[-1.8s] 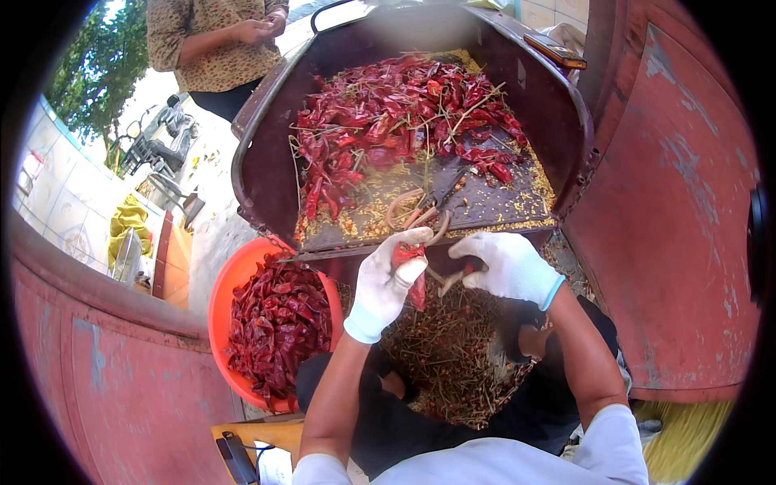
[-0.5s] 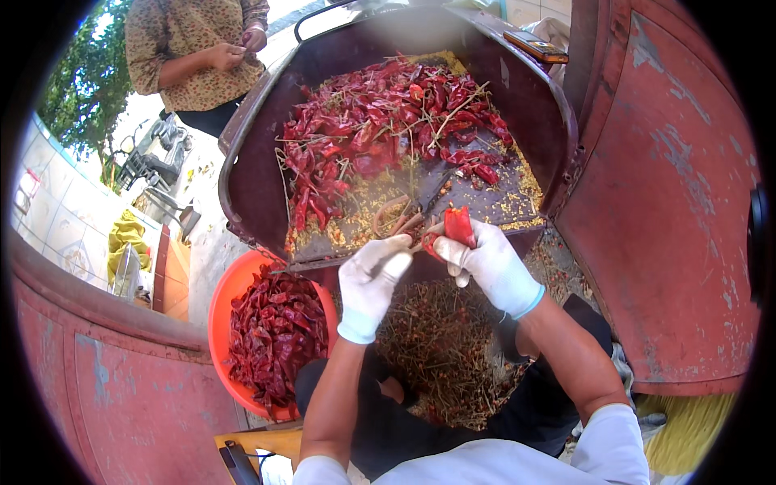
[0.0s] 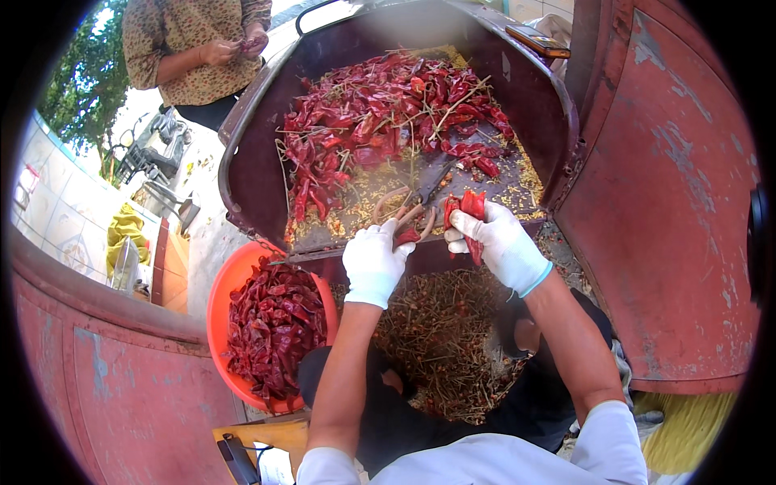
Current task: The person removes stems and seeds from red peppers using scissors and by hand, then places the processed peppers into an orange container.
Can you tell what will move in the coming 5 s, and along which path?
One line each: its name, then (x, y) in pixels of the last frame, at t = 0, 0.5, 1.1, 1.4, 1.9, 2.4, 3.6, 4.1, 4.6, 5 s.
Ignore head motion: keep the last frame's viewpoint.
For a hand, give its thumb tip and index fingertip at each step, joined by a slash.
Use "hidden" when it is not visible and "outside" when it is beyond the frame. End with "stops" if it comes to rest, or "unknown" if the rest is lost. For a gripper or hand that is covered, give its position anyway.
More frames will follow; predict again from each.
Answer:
metal scissors with tan loop handles: (416, 201) (416, 201) (416, 201) (416, 201) (416, 201) (414, 211) (398, 239) (391, 241) (379, 242) (401, 247)
handful of dried red peppers: (467, 216) (453, 219) (434, 236) (442, 232) (473, 210) (484, 205) (474, 217) (457, 227) (442, 225) (451, 220)
left hand: (408, 243)/(392, 226) (404, 230)/(410, 227) (416, 246)/(414, 245) (421, 255)/(427, 248) (403, 229)/(393, 207) (403, 246)/(394, 221) (427, 244)/(411, 229) (424, 237)/(422, 226) (410, 232)/(405, 226) (425, 246)/(413, 226)
right hand: (455, 211)/(448, 211) (441, 222)/(433, 217) (424, 244)/(413, 227) (438, 238)/(426, 223) (465, 217)/(459, 203) (471, 213)/(466, 197) (463, 227)/(451, 210) (444, 239)/(434, 222) (434, 234)/(427, 218) (441, 227)/(433, 217)

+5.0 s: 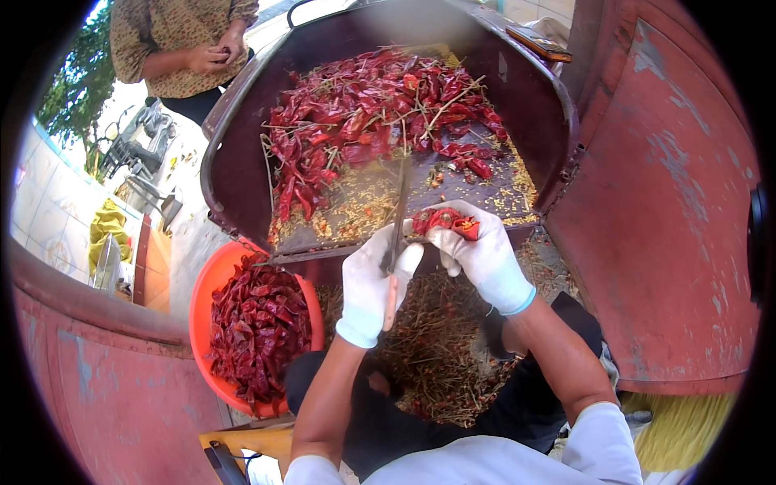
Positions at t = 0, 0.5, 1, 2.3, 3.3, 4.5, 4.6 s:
metal scissors with tan loop handles: (394, 252) (409, 261) (405, 266) (423, 266) (424, 260) (407, 259) (403, 259)
handful of dried red peppers: (445, 223) (482, 212) (480, 216) (476, 219) (480, 213) (454, 230) (458, 227)
left hand: (416, 250)/(404, 229) (410, 276)/(402, 242) (406, 283)/(401, 249) (421, 270)/(415, 253) (419, 272)/(415, 252) (409, 263)/(403, 247) (407, 262)/(401, 250)
right hand: (435, 231)/(426, 220) (470, 223)/(461, 206) (475, 225)/(465, 209) (463, 222)/(454, 226) (462, 218)/(457, 217) (438, 239)/(434, 234) (441, 235)/(438, 230)

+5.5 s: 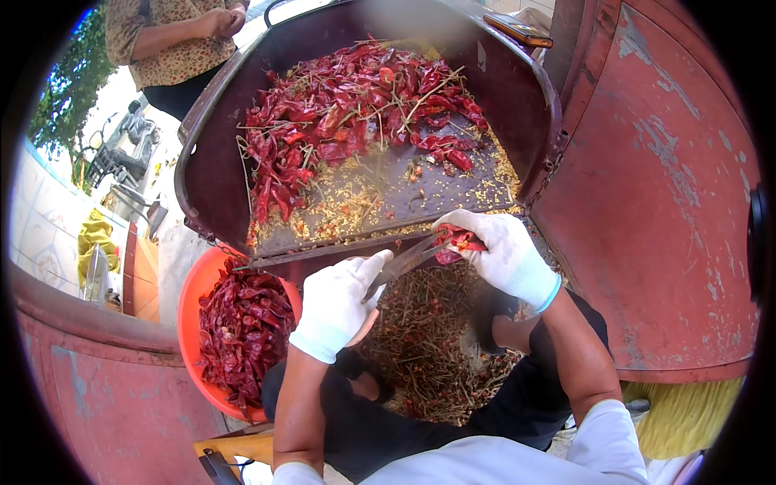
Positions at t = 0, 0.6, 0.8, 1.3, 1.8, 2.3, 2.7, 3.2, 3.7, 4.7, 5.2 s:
metal scissors with tan loop handles: (388, 273) (387, 276) (385, 275) (383, 278) (380, 285) (384, 289) (339, 251) (394, 261) (344, 237) (378, 191) (378, 191)
handful of dried red peppers: (458, 241) (455, 243) (454, 244) (452, 246) (452, 250) (444, 261) (431, 250) (429, 262) (432, 264) (427, 184) (200, 292)
left hand: (379, 285)/(386, 252) (378, 290)/(384, 261) (377, 290)/(384, 262) (375, 295)/(380, 267) (375, 298)/(379, 273) (393, 304)/(389, 293) (371, 253)/(370, 240) (407, 262)/(403, 244) (361, 219)/(369, 229) (358, 206)/(375, 196) (430, 253)/(430, 236)
right hand: (458, 249)/(442, 222) (461, 246)/(441, 224) (459, 248)/(441, 224) (459, 249)/(439, 225) (461, 253)/(440, 231) (432, 262)/(428, 258) (420, 250)/(416, 250) (431, 267)/(418, 248) (435, 269)/(423, 247) (421, 186)/(415, 185) (198, 300)/(197, 251)

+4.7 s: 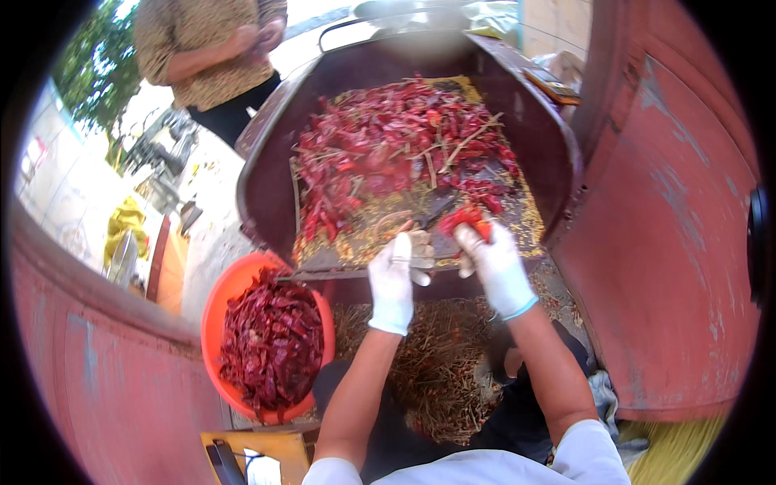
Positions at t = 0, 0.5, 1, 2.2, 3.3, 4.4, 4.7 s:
handful of dried red peppers: (464, 224) (249, 294) hidden hidden hidden hidden hidden
handful of dried red peppers: hidden hidden hidden (463, 168) (375, 253) (383, 268) (387, 290)
left hand: (403, 237)/(417, 229) (460, 284)/(461, 269) (474, 327)/(470, 323) (411, 271)/(412, 263) (356, 245)/(362, 234) (392, 262)/(396, 258) (399, 280)/(407, 284)
right hand: (459, 226)/(454, 224) (247, 301)/(250, 257) (331, 233)/(323, 207) (474, 181)/(476, 179) (405, 271)/(408, 257) (411, 258)/(408, 239) (404, 277)/(398, 265)

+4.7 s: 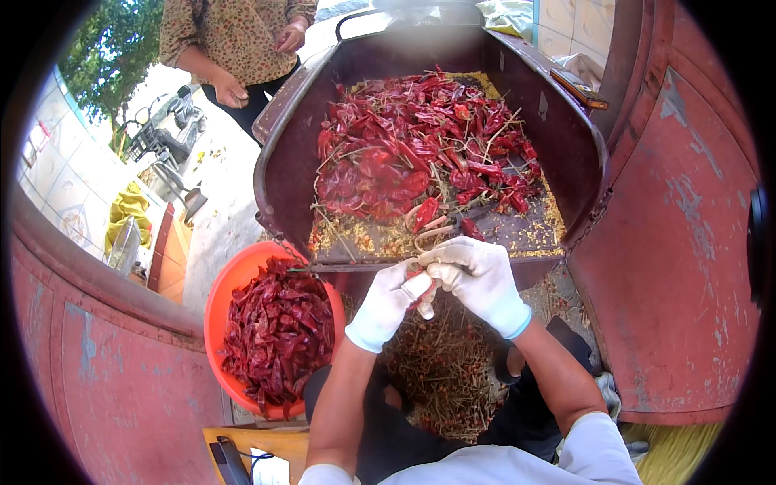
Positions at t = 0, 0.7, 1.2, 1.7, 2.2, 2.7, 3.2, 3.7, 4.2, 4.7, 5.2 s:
handful of dried red peppers: (415, 285) (414, 264) (425, 268) (436, 272) (371, 256) (374, 270) (388, 268) (403, 278) (401, 274) (364, 267) (363, 288)
left hand: (429, 274)/(435, 279) (425, 266)/(416, 253) (434, 280)/(429, 275) (440, 279)/(430, 273) (374, 246)/(372, 217) (387, 252)/(388, 241) (411, 257)/(399, 248) (406, 264)/(403, 256) (407, 262)/(408, 259) (373, 253)/(365, 229) (362, 251)/(374, 266)
right hand: (434, 271)/(428, 259) (433, 255)/(430, 246) (434, 266)/(440, 258) (443, 249)/(442, 269) (465, 219)/(455, 199) (438, 196)/(438, 189) (421, 250)/(409, 240) (417, 256)/(416, 248) (433, 231)/(431, 231) (445, 198)/(438, 183) (454, 181)/(453, 174)

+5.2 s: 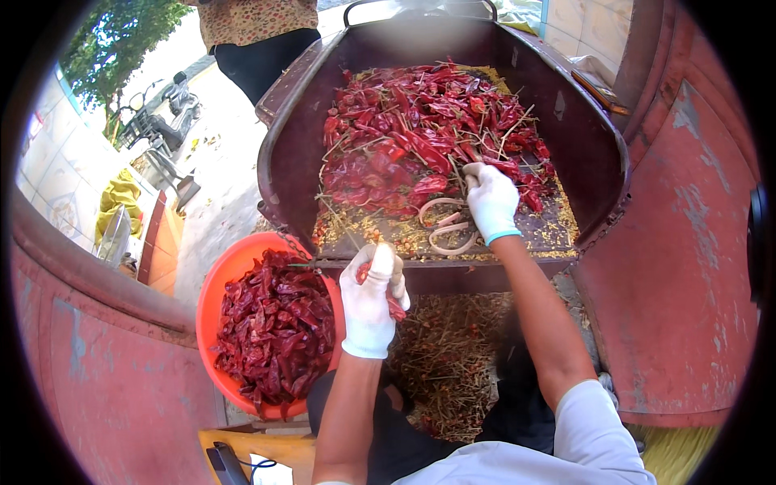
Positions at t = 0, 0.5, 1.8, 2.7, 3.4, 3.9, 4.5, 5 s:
handful of dried red peppers: (381, 289) (391, 287) (430, 277) (431, 278) (414, 273) (405, 279) (423, 262) (433, 273)
left hand: (382, 248)/(392, 265) (403, 245)/(414, 248) (439, 269)/(441, 249) (450, 274)/(439, 258) (422, 255)/(425, 238) (420, 258)/(419, 239) (447, 257)/(433, 234) (449, 270)/(439, 256)
right hand: (469, 176)/(467, 169) (508, 223)/(506, 204) (441, 270)/(449, 245) (453, 257)/(455, 248) (506, 190)/(497, 171) (504, 181)/(511, 174) (446, 274)/(449, 259) (452, 265)/(450, 251)

